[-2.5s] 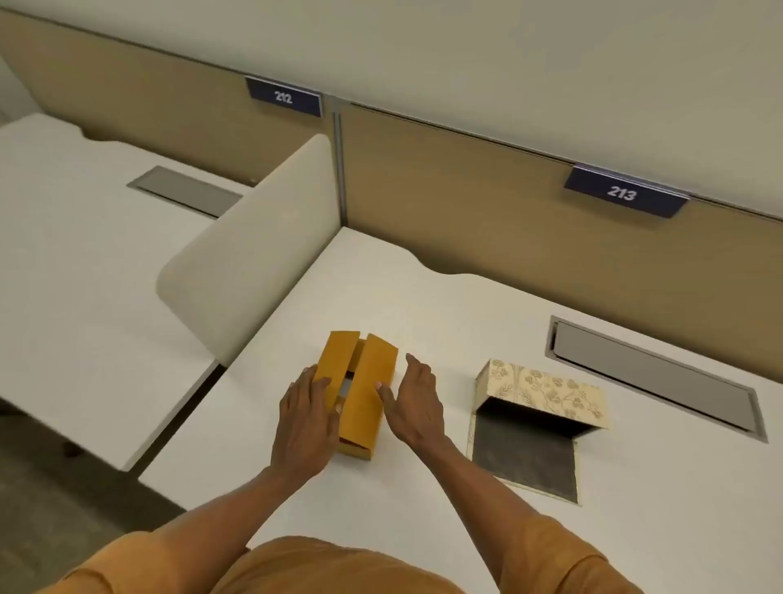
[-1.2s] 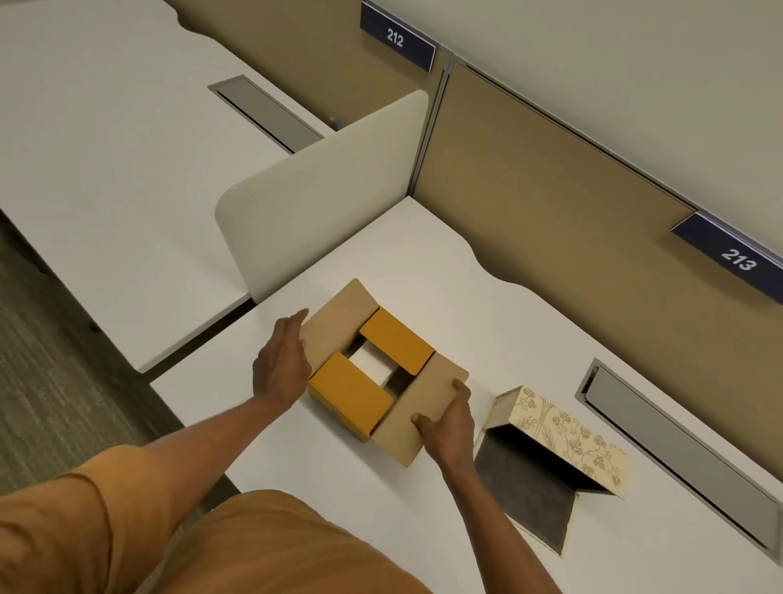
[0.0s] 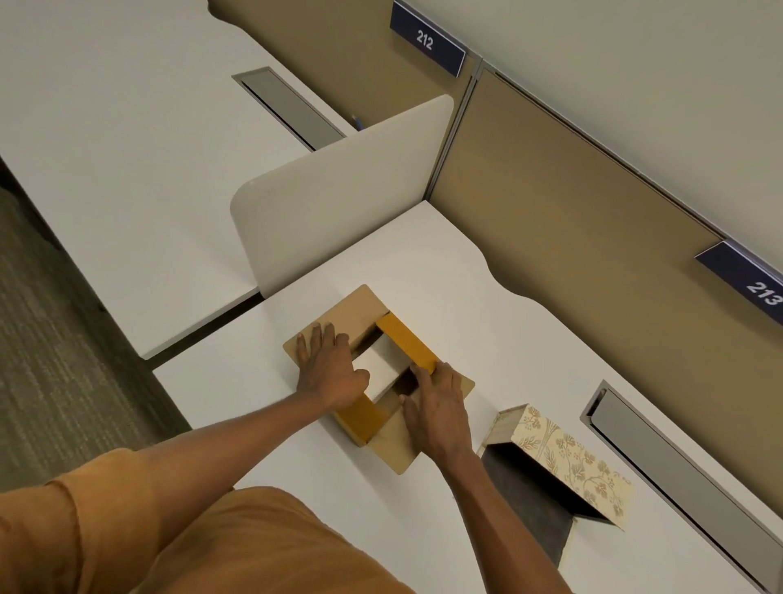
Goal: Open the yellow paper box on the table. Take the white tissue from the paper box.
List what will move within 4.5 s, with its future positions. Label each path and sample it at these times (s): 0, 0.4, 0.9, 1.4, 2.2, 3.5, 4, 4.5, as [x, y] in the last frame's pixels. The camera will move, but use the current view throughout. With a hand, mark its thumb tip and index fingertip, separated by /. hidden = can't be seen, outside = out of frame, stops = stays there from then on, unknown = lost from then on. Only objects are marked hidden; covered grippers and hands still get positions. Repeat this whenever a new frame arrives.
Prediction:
yellow cardboard box: [378, 377] [379, 380] [377, 384] [376, 383] [379, 386] [375, 382] [363, 375] [360, 368]
stack of white tissues: [379, 366] [379, 366] [379, 366] [379, 366] [374, 368] [374, 359] [410, 357] [456, 401]
left hand: [358, 373]/[343, 339] [342, 406]/[332, 356] [334, 433]/[331, 351] [336, 432]/[332, 350] [338, 427]/[333, 350] [343, 430]/[329, 350] [323, 387]/[339, 359] [451, 346]/[460, 375]
right hand: [402, 393]/[415, 364] [426, 366]/[450, 339] [411, 364]/[437, 346] [393, 371]/[428, 349] [362, 367]/[391, 379] [357, 352]/[377, 359] [404, 349]/[411, 354] [448, 385]/[459, 382]

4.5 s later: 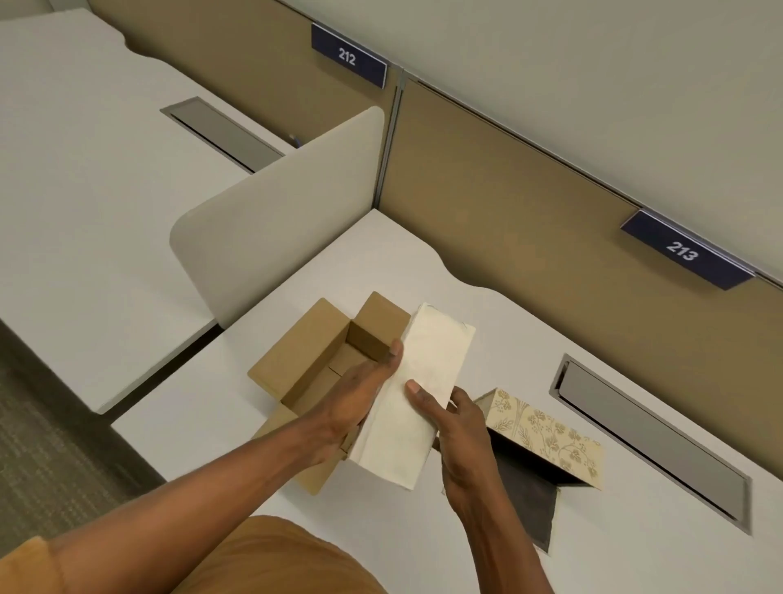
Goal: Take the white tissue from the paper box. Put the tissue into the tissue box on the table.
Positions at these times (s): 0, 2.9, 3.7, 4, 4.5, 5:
stack of white tissues: [414, 396] [580, 505] [574, 514] [558, 523] [544, 546] [533, 547]
left hand: [405, 344]/[422, 371] [582, 508]/[536, 419] [539, 570]/[484, 478] [585, 469]/[542, 448] [572, 529]/[549, 488] [605, 495]/[548, 475]

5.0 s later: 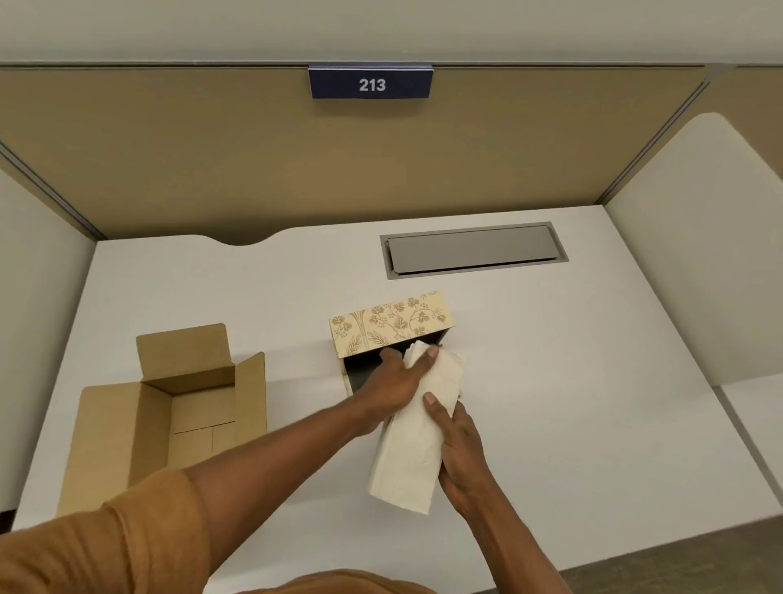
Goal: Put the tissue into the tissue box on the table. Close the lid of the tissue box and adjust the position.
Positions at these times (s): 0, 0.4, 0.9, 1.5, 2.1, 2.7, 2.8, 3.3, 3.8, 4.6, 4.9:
stack of white tissues: [416, 426] [418, 434] [415, 441] [415, 421] [408, 387] [415, 388] [415, 388] [414, 394] hidden hidden hidden
cream floral tissue box: [390, 334] [390, 334] [390, 334] [397, 334] [398, 332] [409, 343] [409, 345] [414, 351] [413, 363] [416, 377] [418, 381]
left hand: [435, 342]/[405, 356] [431, 319]/[425, 357] [466, 365]/[437, 351] [423, 314]/[402, 309] [381, 343]/[364, 314] [390, 362]/[370, 332] [391, 365]/[372, 334] [392, 375]/[380, 337] [387, 394]/[385, 354] [377, 437]/[390, 403] [373, 458]/[388, 416]
right hand: [423, 396]/[423, 387] [424, 401]/[425, 400] [422, 402]/[426, 399] [425, 400]/[433, 400] [414, 385]/[423, 381] [421, 385]/[430, 387] [422, 385]/[430, 387] [421, 386]/[427, 387] [421, 386]/[426, 380] [443, 427]/[444, 407] [447, 422]/[447, 415]

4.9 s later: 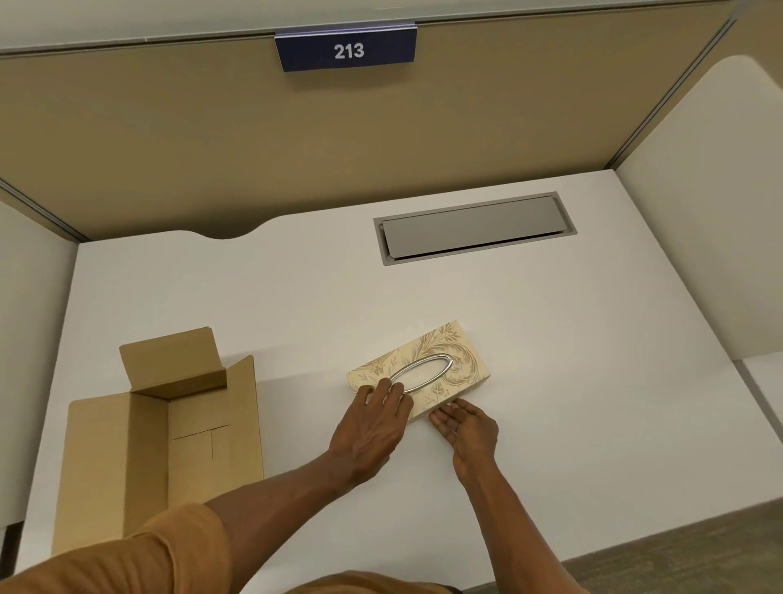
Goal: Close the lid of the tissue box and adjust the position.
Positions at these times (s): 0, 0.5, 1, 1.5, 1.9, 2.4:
cream floral tissue box: [420, 372] [414, 373] [398, 346] [399, 301] [399, 277] [399, 271]
left hand: [375, 456]/[389, 412] [353, 442]/[379, 410] [332, 398]/[368, 362] [367, 361]/[380, 310] [375, 349]/[379, 286] [374, 349]/[376, 281]
right hand: [451, 413]/[451, 406] [460, 404]/[489, 378] [435, 407]/[448, 355] [438, 356]/[452, 304] [440, 334]/[451, 281] [441, 326]/[448, 274]

